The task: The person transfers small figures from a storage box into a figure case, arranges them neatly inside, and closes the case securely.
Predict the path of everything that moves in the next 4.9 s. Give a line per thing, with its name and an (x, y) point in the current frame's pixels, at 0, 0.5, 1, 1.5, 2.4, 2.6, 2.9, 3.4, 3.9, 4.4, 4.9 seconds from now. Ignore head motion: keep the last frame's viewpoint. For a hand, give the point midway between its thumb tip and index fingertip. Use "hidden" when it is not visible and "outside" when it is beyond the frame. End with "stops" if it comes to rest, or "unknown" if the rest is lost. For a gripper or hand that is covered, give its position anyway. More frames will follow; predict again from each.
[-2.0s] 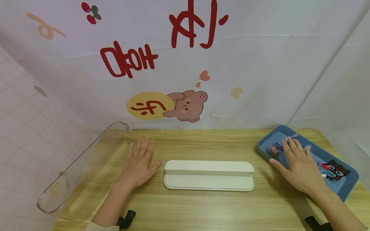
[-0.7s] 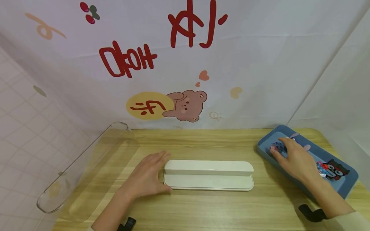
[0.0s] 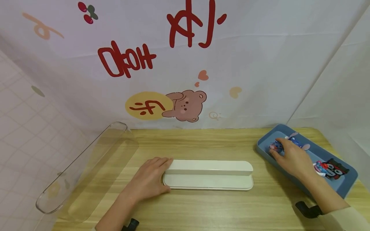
light blue Stitch figure with pink donut: (276, 148) (276, 148) (278, 147) (282, 144) (275, 142) (270, 142) (260, 143) (242, 146) (219, 150) (200, 157) (185, 165)
right hand: (275, 146) (275, 147) (276, 147) (279, 144) (273, 141) (268, 142) (257, 144) (239, 147) (217, 152) (198, 158) (183, 167)

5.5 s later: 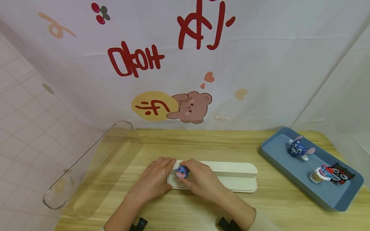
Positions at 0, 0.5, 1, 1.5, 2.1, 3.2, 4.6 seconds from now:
right hand: (180, 174) (178, 177) (177, 177) (178, 177) (183, 174) (247, 148) (301, 145)

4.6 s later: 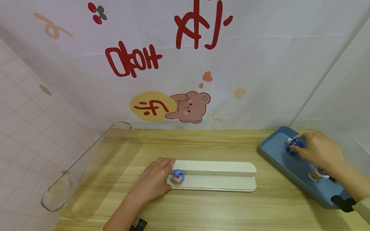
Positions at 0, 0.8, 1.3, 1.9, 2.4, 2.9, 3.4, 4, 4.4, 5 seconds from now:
dark blue big-eared Stitch figure: (297, 145) (295, 144) (292, 139) (296, 132) (295, 131) (286, 132) (277, 136) (262, 142) (252, 146) (231, 156)
right hand: (299, 143) (297, 146) (296, 142) (296, 134) (294, 131) (288, 133) (277, 138) (265, 145) (254, 149) (232, 159)

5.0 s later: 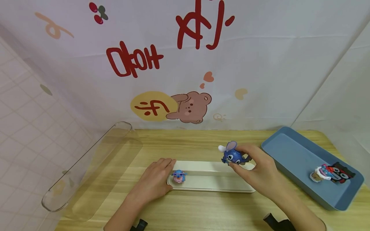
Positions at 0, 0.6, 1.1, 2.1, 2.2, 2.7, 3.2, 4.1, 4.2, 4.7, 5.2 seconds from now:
dark blue big-eared Stitch figure: (232, 157) (220, 164) (212, 171) (204, 179) stops
right hand: (233, 160) (220, 167) (212, 174) (205, 182) (204, 182) (202, 182) (202, 182) (203, 182) (204, 181) (227, 168) (272, 155)

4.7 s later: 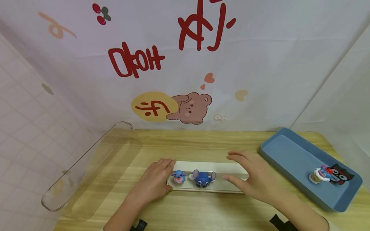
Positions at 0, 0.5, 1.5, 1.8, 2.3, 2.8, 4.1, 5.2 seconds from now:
ice cream cone Stitch figure with red cherry: (321, 175) (321, 175) (321, 175) (323, 174) (323, 174) (321, 173) (320, 164) (303, 164)
right hand: (227, 168) (272, 156) (321, 166) (323, 170) (323, 174) (322, 172) (318, 164) (302, 165)

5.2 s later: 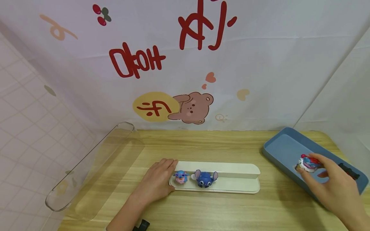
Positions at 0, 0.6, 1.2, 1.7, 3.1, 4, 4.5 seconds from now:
ice cream cone Stitch figure with red cherry: (307, 164) (292, 166) (277, 168) (264, 170) (236, 176) (230, 179) (229, 179)
right hand: (306, 164) (289, 166) (277, 169) (263, 171) (235, 178) (229, 180) (228, 181)

